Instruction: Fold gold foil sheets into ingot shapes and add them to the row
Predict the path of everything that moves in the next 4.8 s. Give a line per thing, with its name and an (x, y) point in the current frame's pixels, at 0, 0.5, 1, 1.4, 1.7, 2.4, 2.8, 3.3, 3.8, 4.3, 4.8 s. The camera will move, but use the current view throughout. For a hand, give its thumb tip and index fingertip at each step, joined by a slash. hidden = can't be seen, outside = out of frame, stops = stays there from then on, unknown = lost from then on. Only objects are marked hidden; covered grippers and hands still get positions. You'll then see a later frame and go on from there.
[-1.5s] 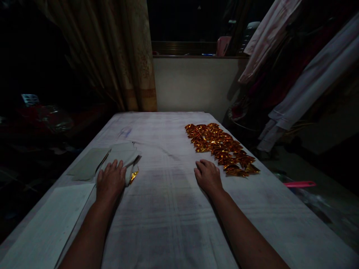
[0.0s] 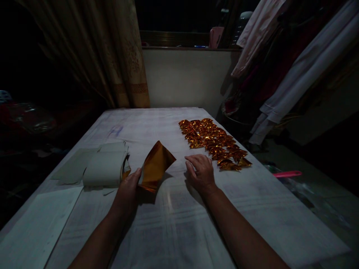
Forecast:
gold foil sheet with pale backing: (155, 167) (171, 170) (175, 174) (174, 174) (168, 175) (173, 177) (175, 175) (177, 173) (177, 174) stops
thin pale separator paper: hidden (164, 160) (173, 166) (172, 167) (166, 170) (165, 172) (162, 171) (96, 159) (81, 159) (74, 165) (74, 165)
left hand: (138, 168)/(147, 171) (166, 187)/(167, 171) (162, 190)/(165, 175) (160, 183)/(161, 173) (160, 180)/(154, 169) (159, 184)/(160, 173) (154, 181)/(156, 174) (96, 162)/(95, 161) (91, 166)/(90, 161) (169, 193)/(173, 176) (164, 187)/(174, 178)
right hand: (188, 162)/(183, 159) (177, 165)/(179, 173) (185, 168)/(191, 174) (184, 163)/(189, 172) (177, 170)/(180, 177) (176, 170)/(181, 178) (179, 168)/(185, 176) (186, 171)/(186, 169) (186, 173)/(187, 166) (184, 172)/(186, 162) (186, 170)/(186, 162)

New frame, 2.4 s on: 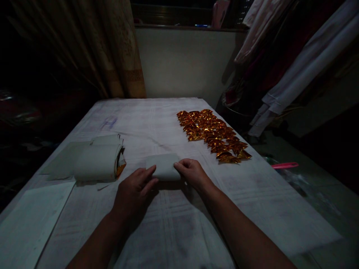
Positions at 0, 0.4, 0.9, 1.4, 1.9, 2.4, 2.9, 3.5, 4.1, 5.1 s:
gold foil sheet with pale backing: (169, 170) (172, 169) (174, 166) (174, 167) (173, 167) (174, 170) (176, 183) (174, 175) stops
thin pale separator paper: (162, 166) (159, 164) (88, 153) (71, 153) (63, 159) stops
left hand: (155, 178)/(156, 167) (150, 175)/(152, 168) (86, 156)/(85, 155) (81, 161)/(80, 156) (166, 186)/(170, 169) (160, 181)/(171, 172) (168, 184)/(169, 185) (163, 174)/(165, 168) (164, 174)/(167, 167) (166, 166)/(164, 169)
right hand: (173, 164)/(179, 171) (176, 161)/(182, 170) (184, 164)/(184, 162) (184, 166)/(184, 159) (182, 165)/(184, 155) (183, 163)/(183, 155) (185, 182)/(180, 185) (184, 170)/(183, 166) (182, 170)/(182, 169) (180, 168)/(179, 168)

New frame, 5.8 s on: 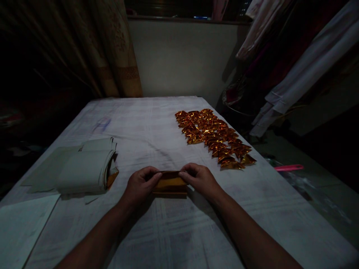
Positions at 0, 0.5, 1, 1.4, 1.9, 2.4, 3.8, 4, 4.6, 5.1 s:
left hand: (162, 174)/(160, 178) (161, 173)/(156, 179) (161, 174)/(154, 180) (160, 173)/(155, 179) (161, 173)/(156, 178) (159, 173)/(157, 178) (158, 177)/(162, 174) (161, 181)/(166, 180) (161, 183)/(164, 182) (164, 190)/(165, 184)
right hand: (180, 173)/(179, 174) (180, 171)/(179, 172) (179, 170)/(179, 174) (183, 171)/(178, 168) (182, 171)/(179, 172) (183, 172)/(181, 173) (178, 171)/(174, 172) (178, 170)/(175, 171) (169, 195)/(167, 195) (172, 207)/(168, 196)

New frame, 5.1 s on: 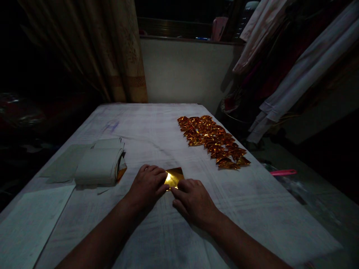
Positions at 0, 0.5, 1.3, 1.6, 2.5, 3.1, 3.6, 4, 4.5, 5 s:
left hand: (168, 185)/(168, 180) (167, 184)/(167, 181) (163, 189)/(167, 177) (156, 189)/(165, 177) (154, 189)/(163, 171) (175, 209)/(174, 186) (166, 209)/(167, 186) (166, 201)/(167, 188) (164, 185)/(167, 172) (151, 188)/(150, 172)
right hand: (174, 200)/(170, 190) (188, 183)/(185, 181) (176, 175)/(173, 165) (176, 175)/(173, 165) (179, 208)/(176, 186) (183, 208)/(179, 185) (167, 188)/(163, 174) (175, 183)/(173, 168) stops

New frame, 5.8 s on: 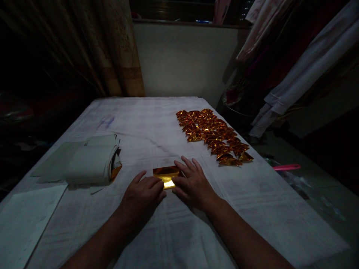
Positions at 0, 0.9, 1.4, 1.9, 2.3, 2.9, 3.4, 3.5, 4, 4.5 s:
left hand: (162, 188)/(163, 188) (163, 184)/(162, 186) (160, 183)/(163, 184) (159, 182)/(157, 185) (157, 178)/(155, 184) (157, 178)/(153, 185) (157, 178)/(153, 186) (157, 179)/(152, 186) (162, 183)/(167, 182) (167, 191)/(172, 181)
right hand: (174, 189)/(173, 184) (177, 182)/(171, 179) (172, 185)/(169, 175) (179, 178)/(179, 181) (179, 174)/(183, 178) (180, 173)/(183, 179) (179, 174)/(184, 178) (180, 174)/(184, 179) (179, 174)/(178, 176) (179, 174)/(178, 176)

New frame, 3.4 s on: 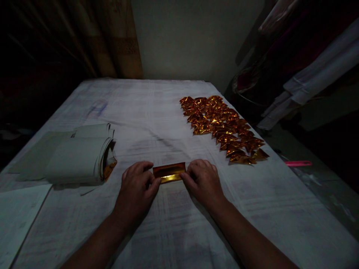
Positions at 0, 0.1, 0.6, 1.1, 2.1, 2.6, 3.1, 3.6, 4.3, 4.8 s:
gold foil sheet with pale backing: (169, 173) (169, 172) (170, 172) (169, 172) (166, 173) (170, 172) (170, 172) (170, 173) (170, 175) (168, 180)
left hand: (158, 177)/(153, 186) (157, 177)/(153, 186) (164, 184)/(169, 182) (169, 192)/(175, 180) (150, 194)/(157, 182) (165, 200)/(166, 183) (161, 204)/(163, 183) (154, 194)/(156, 188) (147, 185)/(157, 181) (156, 181)/(154, 176)
right hand: (183, 172)/(189, 177) (184, 172)/(188, 177) (183, 172)/(181, 174) (183, 172)/(182, 174) (164, 196)/(164, 174) (180, 192)/(183, 170) (181, 192)/(183, 170) (183, 187)/(182, 171) (190, 177)/(182, 168) (187, 178)/(183, 178)

